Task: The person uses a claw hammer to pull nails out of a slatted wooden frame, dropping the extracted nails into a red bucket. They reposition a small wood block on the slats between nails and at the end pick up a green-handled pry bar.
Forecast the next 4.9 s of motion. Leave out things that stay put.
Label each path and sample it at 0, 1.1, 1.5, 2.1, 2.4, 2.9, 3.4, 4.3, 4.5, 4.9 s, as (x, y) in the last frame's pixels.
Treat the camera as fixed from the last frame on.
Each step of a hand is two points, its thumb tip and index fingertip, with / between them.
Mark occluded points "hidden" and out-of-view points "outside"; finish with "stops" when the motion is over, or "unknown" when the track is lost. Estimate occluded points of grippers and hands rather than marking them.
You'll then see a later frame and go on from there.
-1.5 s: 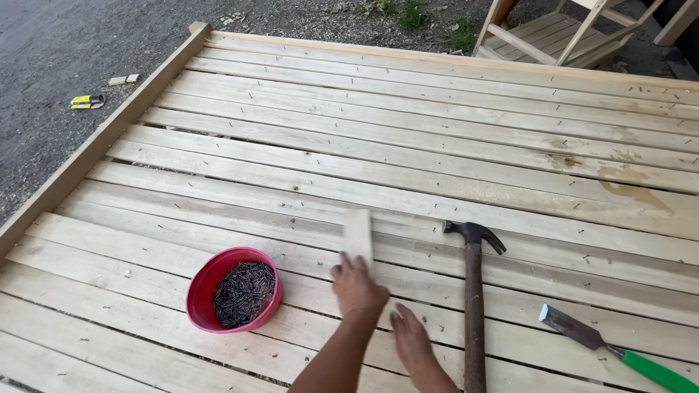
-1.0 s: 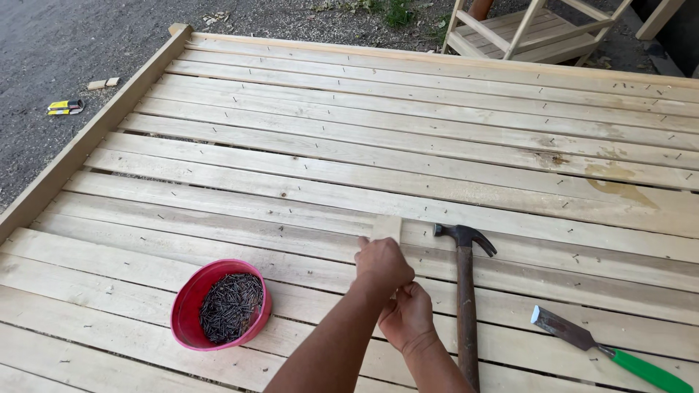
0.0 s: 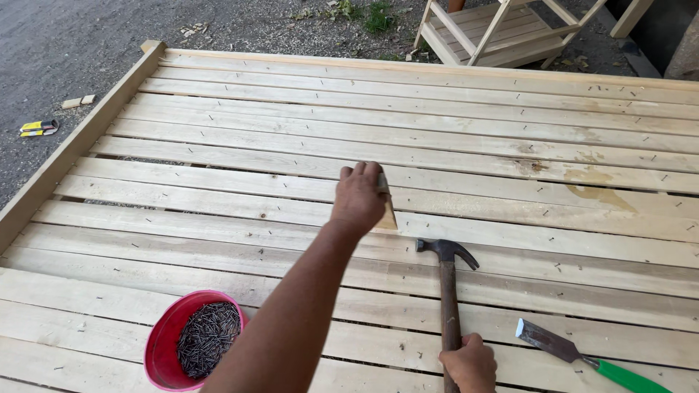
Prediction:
claw hammer: (449, 311) (454, 307) (448, 305) (451, 254) (449, 264) (474, 266) (463, 263) (461, 269) (454, 270) (460, 253)
small wood block: (383, 203) (367, 205) (381, 204) (378, 210) (384, 212) (377, 211) (381, 217) (367, 224) (373, 223) (376, 219)
left hand: (384, 195)/(380, 176) (356, 187)/(345, 167) (381, 199)/(373, 179) (382, 210)/(357, 174) (394, 208)/(363, 168) (376, 209)/(371, 184) (384, 224)/(383, 199) (359, 233)/(359, 207) (371, 231)/(371, 205) (378, 224)/(367, 180)
right hand: (443, 356)/(468, 342) (442, 360)/(469, 345) (428, 347)/(434, 343) (437, 297)/(450, 287) (444, 304)/(459, 297) (462, 305)/(479, 302) (451, 304)/(467, 296) (451, 312)/(467, 308) (445, 312)/(462, 307) (452, 304)/(469, 299)

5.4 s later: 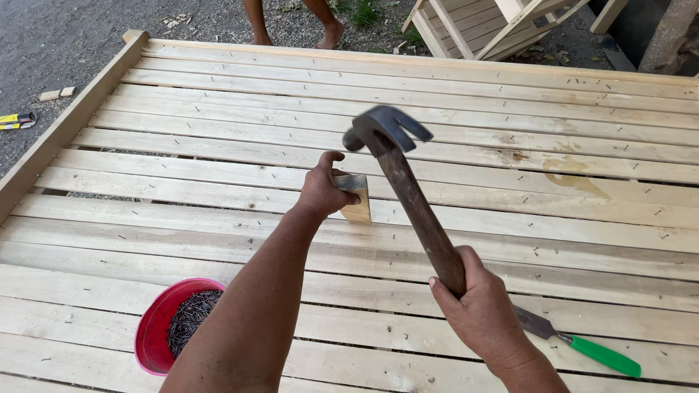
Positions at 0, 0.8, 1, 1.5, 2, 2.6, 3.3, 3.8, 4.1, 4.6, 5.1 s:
claw hammer: (428, 227) (424, 230) (413, 241) (400, 250) (403, 252) (432, 238) (426, 231) (425, 247) (424, 241) (419, 247) (437, 280)
left hand: (360, 203)/(342, 158) (361, 208)/(344, 161) (361, 209)/(343, 166) (357, 212)/(340, 170) (357, 213)/(339, 164) (358, 205)/(354, 188) (360, 198)/(355, 180) (362, 197)/(356, 180) (361, 196)/(356, 178) (360, 197)/(354, 181) (360, 202)/(355, 184)
right hand: (429, 280)/(444, 273) (428, 282)/(442, 274) (422, 290)/(437, 278) (415, 300)/(426, 289) (411, 300)/(423, 286) (427, 283)/(441, 275) (416, 259)/(427, 250) (418, 276)/(431, 265) (419, 267)/(430, 261) (416, 275)/(427, 266) (431, 304)/(441, 299)

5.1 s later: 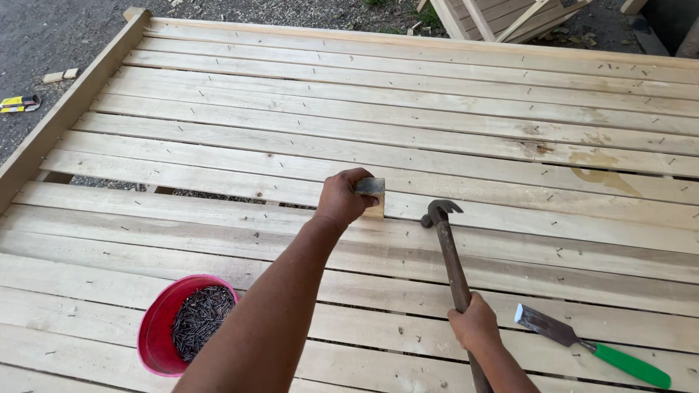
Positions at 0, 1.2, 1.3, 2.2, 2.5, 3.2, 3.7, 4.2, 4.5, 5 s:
claw hammer: (459, 286) (469, 321) (470, 323) (467, 333) (467, 332) (466, 327) (466, 328) (472, 328) (482, 311) (475, 295)
small wood block: (372, 198) (384, 227) (385, 229) (376, 232) (376, 237) (369, 233) (375, 229) (386, 229) (380, 228) (380, 233)
left hand: (378, 202)/(373, 182) (388, 228)/(383, 199) (390, 231)/(385, 202) (382, 242)/(376, 212) (382, 247)/(377, 215) (374, 236)/(366, 207) (381, 233)/(377, 205) (393, 234)/(390, 205) (390, 231)/(369, 188) (390, 237)/(368, 185)
right hand: (452, 313)/(462, 307) (463, 352)/(474, 344) (464, 354)/(475, 345) (460, 366)/(474, 358) (461, 366)/(474, 358) (460, 362)/(473, 352) (460, 362)/(473, 354) (471, 366)/(479, 349) (472, 353)/(483, 340) (476, 361)/(493, 348)

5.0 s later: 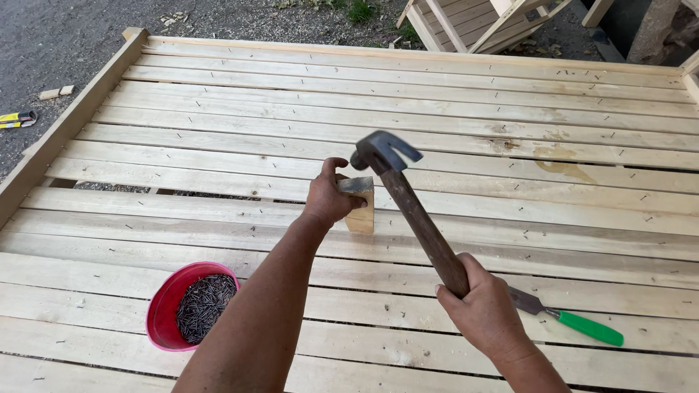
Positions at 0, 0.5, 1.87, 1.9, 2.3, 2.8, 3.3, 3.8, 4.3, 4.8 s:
claw hammer: (431, 240) (438, 237) (457, 276) (457, 277) (438, 271) (428, 264) (432, 253) (427, 248) stops
small wood block: (359, 205) (359, 208) (345, 224) (342, 230) (353, 228) (343, 256) (312, 262) stops
left hand: (366, 204)/(347, 164) (366, 207)/(343, 162) (362, 203)/(358, 177) (362, 209)/(360, 182) (370, 219)/(377, 200) (362, 244)/(355, 228) (367, 220)/(356, 188) (365, 214)/(363, 191) stops
right hand: (433, 289)/(447, 281) (434, 287)/(446, 277) (448, 306)/(462, 302) (447, 306)/(460, 302) (431, 291)/(445, 283) (420, 277)/(432, 277) (421, 268)/(431, 272) (416, 262)/(427, 270) stops

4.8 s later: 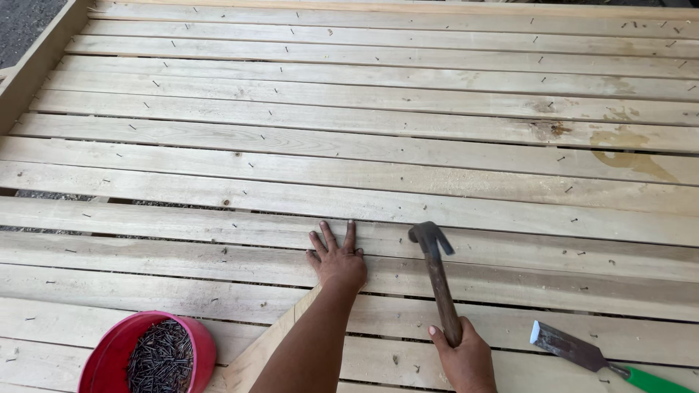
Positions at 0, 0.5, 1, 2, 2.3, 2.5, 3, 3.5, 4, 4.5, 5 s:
claw hammer: (444, 306) (448, 302) (450, 306) (458, 331) (458, 330) (456, 331) (463, 349) outside outside outside outside
small wood block: (273, 338) (273, 338) (273, 338) (262, 374) (263, 388) (264, 386) outside outside outside outside outside
left hand: (358, 249)/(351, 221) (360, 248)/(353, 221) (360, 247)/(352, 219) (354, 308)/(350, 270) (359, 328)/(354, 287) (358, 329)/(354, 290) (365, 360)/(368, 320) outside/(375, 379) outside outside outside
right hand: (430, 326)/(445, 336) (434, 326)/(449, 334) (437, 330)/(452, 339) (451, 347)/(458, 345) (450, 350)/(458, 346) (449, 352)/(458, 346) (451, 370)/(460, 364) outside outside outside outside

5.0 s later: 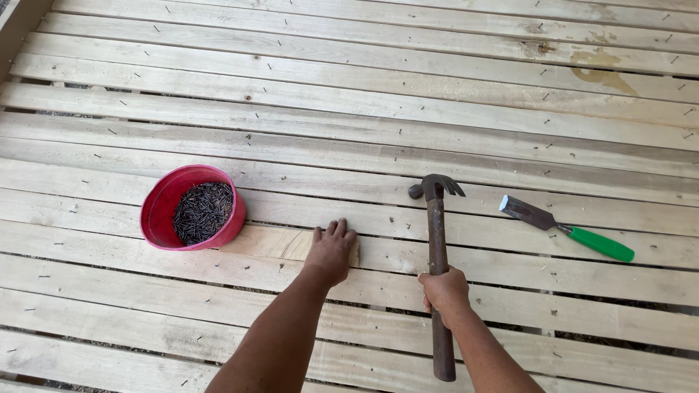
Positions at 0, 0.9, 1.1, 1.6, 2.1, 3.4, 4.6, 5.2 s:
claw hammer: (439, 267) (434, 278) (439, 279) (448, 274) (445, 315) (443, 367) (429, 365) (429, 358)
small wood block: (286, 243) (348, 236) (354, 232) (357, 240) (364, 290) outside outside outside
left hand: (338, 253)/(354, 224) (379, 298)/(365, 252) (367, 303)/(361, 243) (361, 300)/(354, 240) (376, 341)/(365, 274) outside/(368, 387) outside/(343, 389) outside/(354, 375)
right hand: (421, 277)/(427, 281) (408, 279)/(414, 289) (413, 303)/(421, 308) (423, 301)/(435, 305) (419, 337)/(431, 345) outside/(450, 390) outside/(434, 386) outside/(431, 383)

